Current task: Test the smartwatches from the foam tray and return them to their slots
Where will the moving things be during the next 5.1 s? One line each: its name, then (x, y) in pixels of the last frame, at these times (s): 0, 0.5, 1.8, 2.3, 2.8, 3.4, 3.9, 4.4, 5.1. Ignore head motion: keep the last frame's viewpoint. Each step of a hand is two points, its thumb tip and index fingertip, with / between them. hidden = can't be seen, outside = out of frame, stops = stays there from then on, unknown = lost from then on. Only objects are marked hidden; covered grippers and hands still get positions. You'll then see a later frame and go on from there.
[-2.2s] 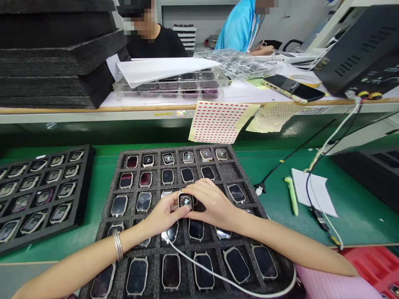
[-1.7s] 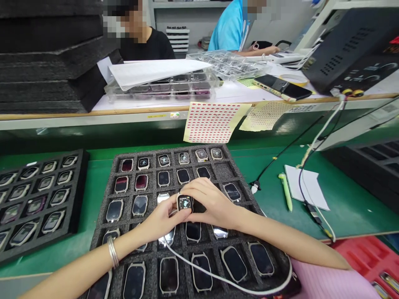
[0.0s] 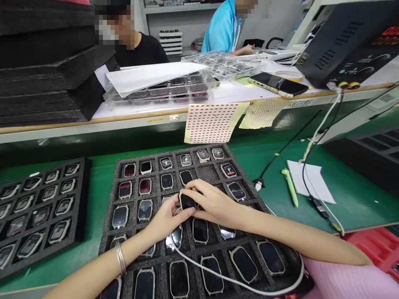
black charging puck with white cable: hidden hidden hidden (176, 209) (172, 204) hidden hidden hidden (152, 204)
silver smartwatch body: (188, 200) (186, 205) (186, 207) (209, 174) stops
silver smartwatch body: (186, 177) (186, 177) (186, 177) (186, 177) (187, 175) (173, 207) (171, 208) (173, 205) hidden
left hand: (195, 208)/(195, 198) (194, 208)/(191, 210) (194, 210)/(193, 207) (187, 224)/(185, 213) (182, 218)/(181, 208) (180, 212)/(179, 209) (179, 212)/(176, 212) (181, 219)/(179, 205) (164, 212)/(163, 205)
right hand: (191, 209)/(181, 195) (185, 219)/(180, 200) (186, 218)/(183, 199) (208, 180)/(205, 166) (188, 183)/(180, 171) (175, 215)/(167, 202) (172, 219)/(166, 204) (175, 211)/(168, 194) (167, 186)/(163, 179)

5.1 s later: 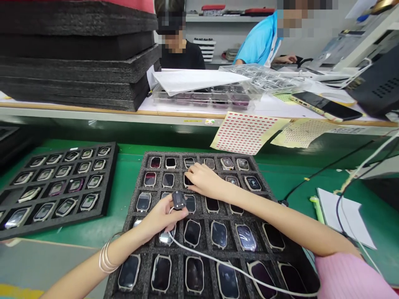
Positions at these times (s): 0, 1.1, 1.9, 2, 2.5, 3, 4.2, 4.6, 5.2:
black charging puck with white cable: (178, 199) hidden hidden (175, 199) (165, 202) (160, 202) hidden hidden hidden
silver smartwatch body: (189, 179) (179, 204) (181, 200) (187, 184) hidden hidden (188, 178) stops
silver smartwatch body: (168, 179) (168, 179) (168, 179) (168, 179) (167, 178) (167, 200) (161, 206) stops
left hand: (190, 210)/(187, 203) (189, 208)/(182, 209) (188, 211)/(185, 202) (185, 214)/(183, 202) (174, 212)/(172, 205) (171, 215)/(172, 202) (168, 208)/(169, 207) (169, 208)/(169, 208) (169, 211)/(170, 202)
right hand: (189, 186)/(187, 179) (178, 215)/(173, 197) (181, 208)/(175, 191) (185, 196)/(180, 179) (168, 185)/(169, 178) (169, 208)/(161, 191) (164, 218)/(157, 198) (164, 219)/(158, 200) (164, 213)/(156, 197)

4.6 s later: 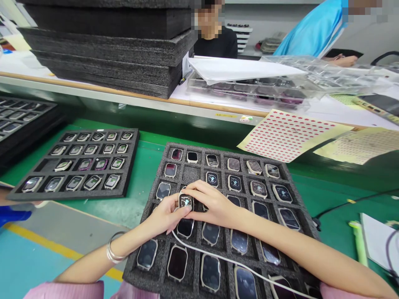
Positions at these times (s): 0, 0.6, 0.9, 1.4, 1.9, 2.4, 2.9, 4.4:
black charging puck with white cable: hidden hidden (168, 197) (165, 203) (157, 203) hidden hidden hidden
silver smartwatch body: (186, 202) (186, 201) (191, 172) (189, 172) stops
silver smartwatch body: (170, 169) (170, 169) (170, 169) (171, 168) (165, 197) (158, 207) (160, 210) (159, 211)
left hand: (192, 205)/(190, 204) (193, 209)/(193, 199) (177, 206)/(180, 202) (171, 216)/(173, 209) (171, 224)/(171, 206) (166, 212)/(167, 208) (168, 216)/(170, 212) (168, 217)/(171, 211)
right hand: (186, 215)/(181, 195) (187, 209)/(181, 191) (190, 178)/(188, 167) (170, 175)/(169, 167) (166, 203)/(159, 185) (162, 217)/(153, 202) (164, 221)/(155, 205) (162, 222)/(156, 205)

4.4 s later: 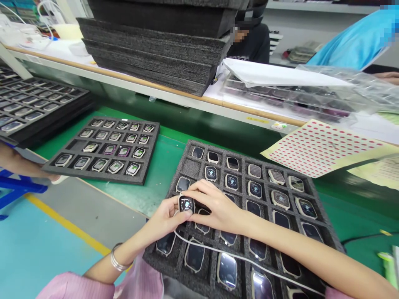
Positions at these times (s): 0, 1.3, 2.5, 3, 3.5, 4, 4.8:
black charging puck with white cable: hidden (185, 213) hidden hidden hidden hidden (198, 220)
silver smartwatch body: (186, 204) (190, 165) stops
silver smartwatch body: (183, 184) (183, 186) (184, 215) (184, 217) (184, 216) (186, 213) (188, 187)
left hand: (194, 211)/(194, 206) (194, 232)/(193, 220) (191, 218)/(190, 217) (192, 220)/(193, 216) (190, 220)/(193, 215) (192, 223)/(193, 212) (206, 241)/(204, 228)
right hand: (187, 216)/(181, 198) (185, 184)/(184, 176) (187, 227)/(177, 207) (188, 231)/(179, 210) (187, 230)/(180, 211) (188, 220)/(183, 202) (206, 200)/(205, 189)

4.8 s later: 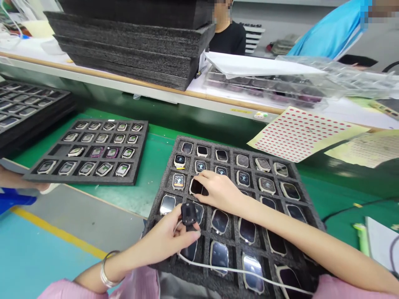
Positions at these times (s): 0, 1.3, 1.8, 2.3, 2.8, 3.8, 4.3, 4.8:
silver smartwatch body: (198, 187) (185, 216) (185, 215) (187, 213) (195, 189) stops
silver smartwatch body: (218, 193) (218, 193) (218, 193) (218, 193) (217, 192) (211, 209) stops
left hand: (197, 231)/(195, 219) (194, 219)/(191, 218) (197, 220)/(193, 216) unknown
right hand: (197, 193)/(195, 182) (188, 230)/(180, 208) (186, 228)/(180, 209) (191, 221)/(184, 202) (209, 199)/(208, 188) (212, 219)/(205, 201) (211, 224)/(206, 203) (211, 224)/(206, 205)

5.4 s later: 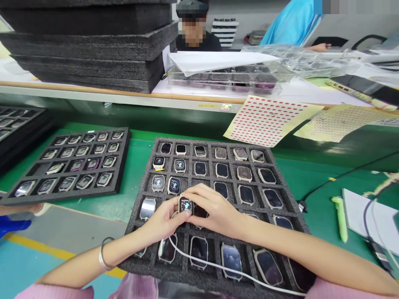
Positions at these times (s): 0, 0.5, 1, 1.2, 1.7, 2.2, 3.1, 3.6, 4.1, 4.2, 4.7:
black charging puck with white cable: hidden (187, 206) (214, 209) (209, 207) hidden hidden hidden hidden hidden hidden hidden
silver smartwatch body: (186, 206) (200, 189) stops
silver smartwatch body: (221, 190) (221, 191) (222, 193) (224, 202) (211, 206) (210, 210) (211, 209) (212, 206) (210, 209) stops
left hand: (194, 211)/(194, 206) (198, 219)/(198, 207) (225, 224)/(221, 212) (223, 230)/(217, 212) (219, 213)/(214, 211) (218, 217)/(215, 213) (215, 211)/(214, 218) (216, 215)/(214, 215) (216, 213)/(213, 214) (215, 212)/(213, 213) (216, 213)/(212, 210)
right hand: (187, 217)/(182, 202) (204, 198)/(197, 181) (223, 200)/(221, 186) (223, 211)/(217, 191) (213, 217)/(206, 200) (211, 220)/(206, 203) (219, 209)/(206, 195) (220, 221)/(206, 195) (213, 223)/(205, 196) (212, 222)/(202, 196) (212, 224)/(201, 198)

